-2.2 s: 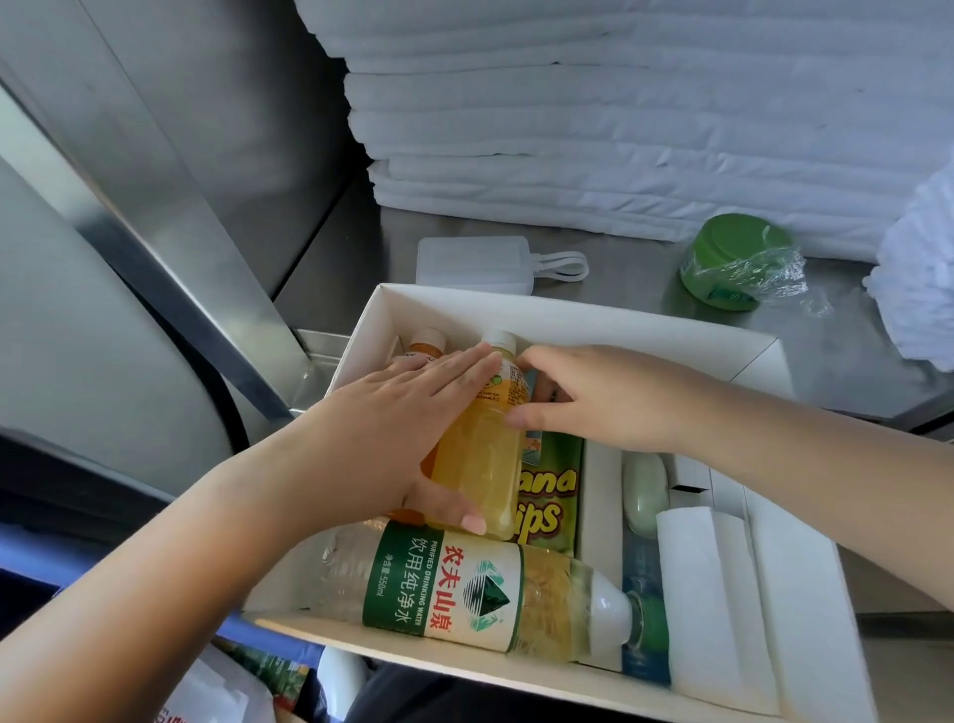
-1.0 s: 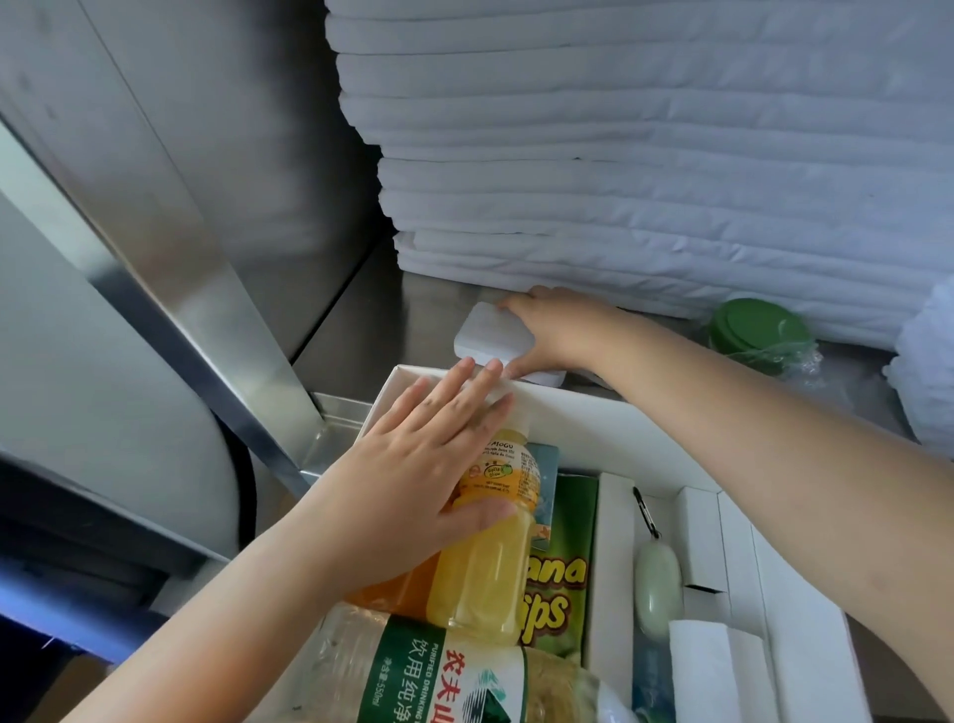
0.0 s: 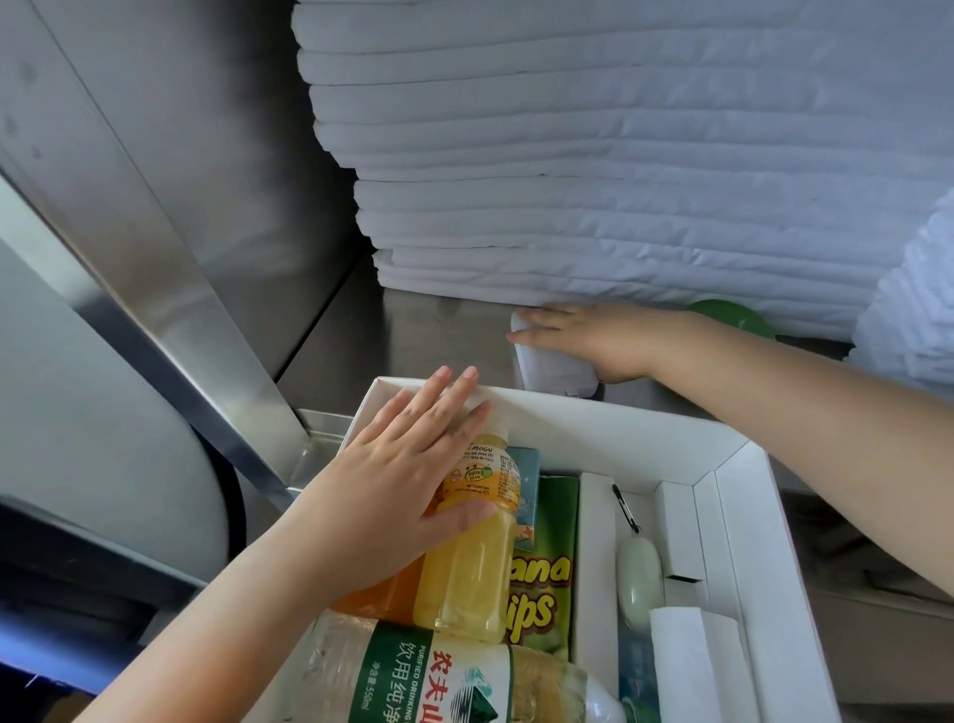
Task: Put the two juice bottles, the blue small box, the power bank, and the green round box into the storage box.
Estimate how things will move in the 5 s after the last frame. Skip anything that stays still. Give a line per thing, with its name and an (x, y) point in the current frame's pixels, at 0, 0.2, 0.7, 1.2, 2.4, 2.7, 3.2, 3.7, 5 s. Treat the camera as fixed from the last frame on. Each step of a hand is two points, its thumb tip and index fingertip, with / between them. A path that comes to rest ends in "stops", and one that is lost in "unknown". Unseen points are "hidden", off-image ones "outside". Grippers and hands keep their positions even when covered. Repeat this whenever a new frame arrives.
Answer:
white power bank: (553, 358) (571, 358) (583, 347) (664, 363) (594, 600) (567, 603) stops
white storage box: (547, 577) (546, 578) (545, 576) (543, 605) stops
left hand: (495, 495)/(489, 385) (496, 496)/(490, 386) (496, 496)/(490, 383) (496, 503)/(490, 386) (497, 503)/(491, 387) (496, 505)/(490, 387) (496, 506)/(495, 396) (499, 505)/(510, 423) (496, 514)/(503, 416)
right hand: (592, 356)/(510, 326) (585, 390)/(566, 325) (584, 379)/(556, 310) (663, 415)/(629, 289) (622, 669)/(569, 555) (601, 664)/(576, 571) (625, 641)/(562, 541) (640, 667)/(593, 550) (620, 596)/(555, 554)

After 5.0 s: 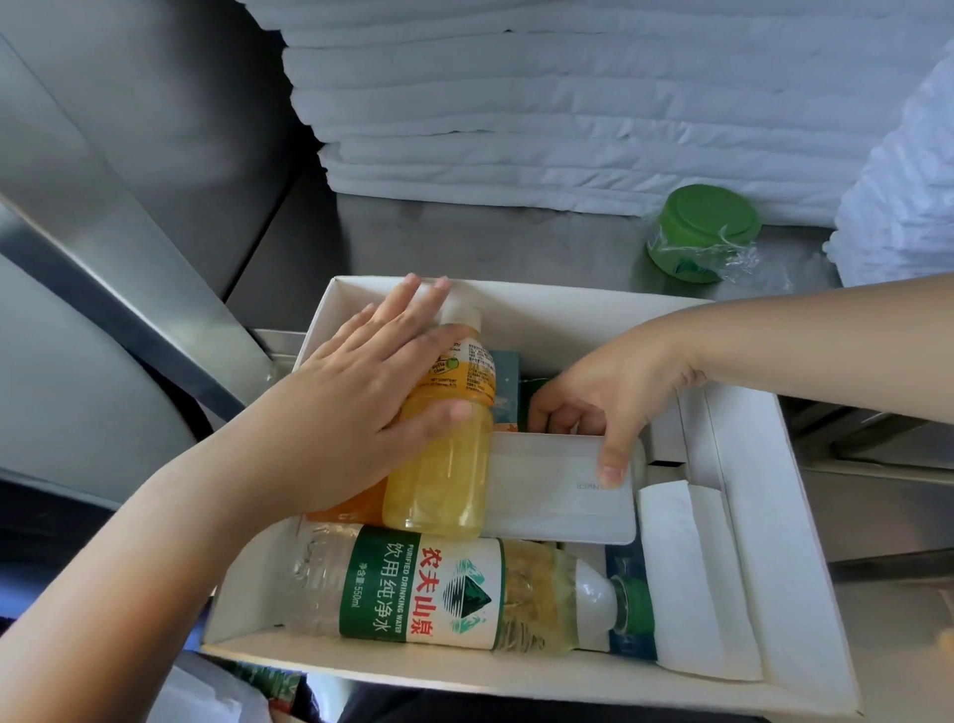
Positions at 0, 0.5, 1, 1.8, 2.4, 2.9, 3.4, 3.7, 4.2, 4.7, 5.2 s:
green round box with plastic wrap: (704, 234) (704, 234) (704, 234) (704, 234) (704, 234) (704, 234) (694, 230) (672, 240) (630, 252) (676, 184) (681, 247)
left hand: (480, 404)/(481, 307) (510, 464)/(492, 314) (597, 535)/(621, 428) (580, 506)/(620, 408) (533, 444)/(532, 369) (512, 456)/(500, 346) (498, 342)/(518, 252) (498, 344)/(516, 250) (496, 345)/(517, 256) stops
right hand: (606, 483)/(540, 452) (580, 492)/(522, 453) (637, 481)/(601, 457) (625, 471)/(591, 439) (586, 486)/(547, 445) (581, 523)/(554, 489) (681, 242)/(681, 196) (690, 249)/(660, 199) (623, 273)/(611, 195) (658, 219)/(667, 98) (733, 256)/(666, 118)

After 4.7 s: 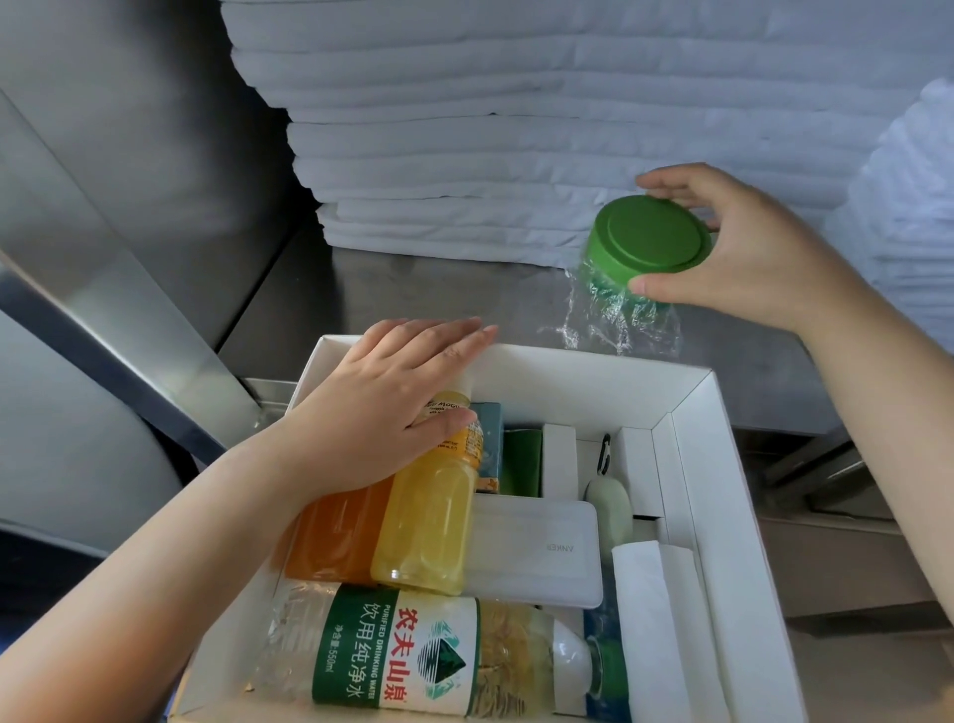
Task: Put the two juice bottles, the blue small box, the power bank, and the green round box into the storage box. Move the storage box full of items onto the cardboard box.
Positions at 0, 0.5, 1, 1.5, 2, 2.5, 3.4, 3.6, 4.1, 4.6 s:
green round box with plastic wrap: (642, 256) (636, 327) (555, 441) (546, 445) (559, 448) (560, 454) stops
white storage box: (502, 541) (503, 543) (505, 543) (506, 543) (509, 545) (509, 545) (498, 530) (495, 534) (476, 553) (495, 645)
left hand: (476, 404)/(496, 318) (475, 401)/(495, 322) (478, 403)/(495, 321) (484, 418)/(494, 322) (505, 470)/(518, 401) (514, 466)/(526, 408) (460, 431)/(466, 338) (461, 436)/(465, 341) (467, 440)/(465, 341) (462, 451)/(449, 380)
right hand: (627, 287)/(632, 181) (676, 344)/(621, 215) (553, 508)/(539, 420) (536, 519)/(537, 423) (575, 498)/(533, 422) (577, 488)/(548, 427) (652, 395)/(611, 364) (646, 423)/(620, 376) outside/(634, 588) outside

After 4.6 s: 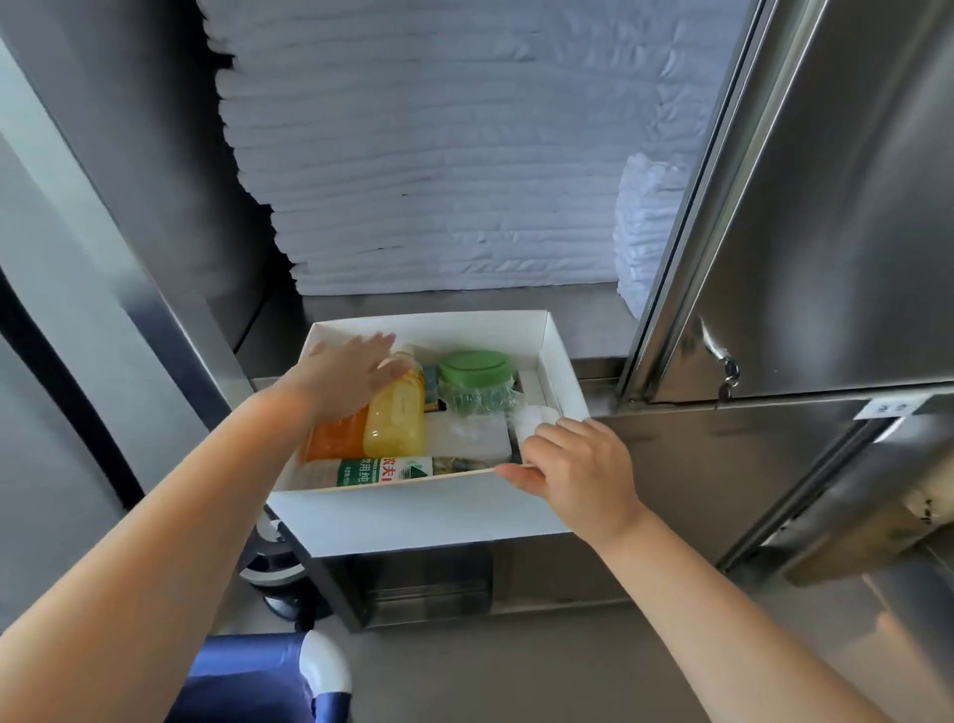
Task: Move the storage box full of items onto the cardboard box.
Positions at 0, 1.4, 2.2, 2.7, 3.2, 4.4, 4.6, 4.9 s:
white storage box: (435, 435) (412, 429) (572, 468) outside outside outside outside outside
left hand: (406, 359)/(395, 337) (300, 421)/(318, 477) (437, 421)/(445, 496) outside outside outside outside outside
right hand: (496, 447)/(549, 467) (567, 415)/(559, 464) (768, 417)/(748, 483) outside outside outside outside outside

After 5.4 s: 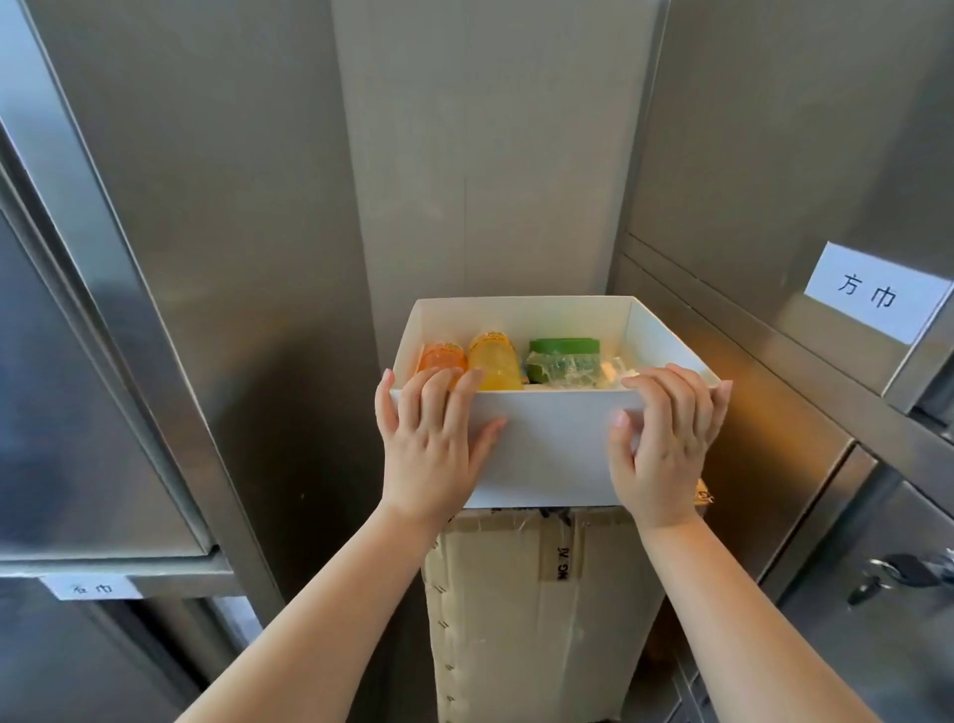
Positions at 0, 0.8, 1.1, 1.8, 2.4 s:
white storage box: (544, 401) (539, 349) (534, 327) (520, 290) (517, 284)
left hand: (494, 407)/(467, 365) (484, 360)/(476, 336) (487, 338)/(478, 315) (481, 299)/(474, 281) (480, 295)/(473, 275)
right hand: (625, 396)/(630, 375) (609, 338)/(611, 333) (596, 318)/(598, 314) (565, 282)/(570, 280) (560, 277)/(563, 275)

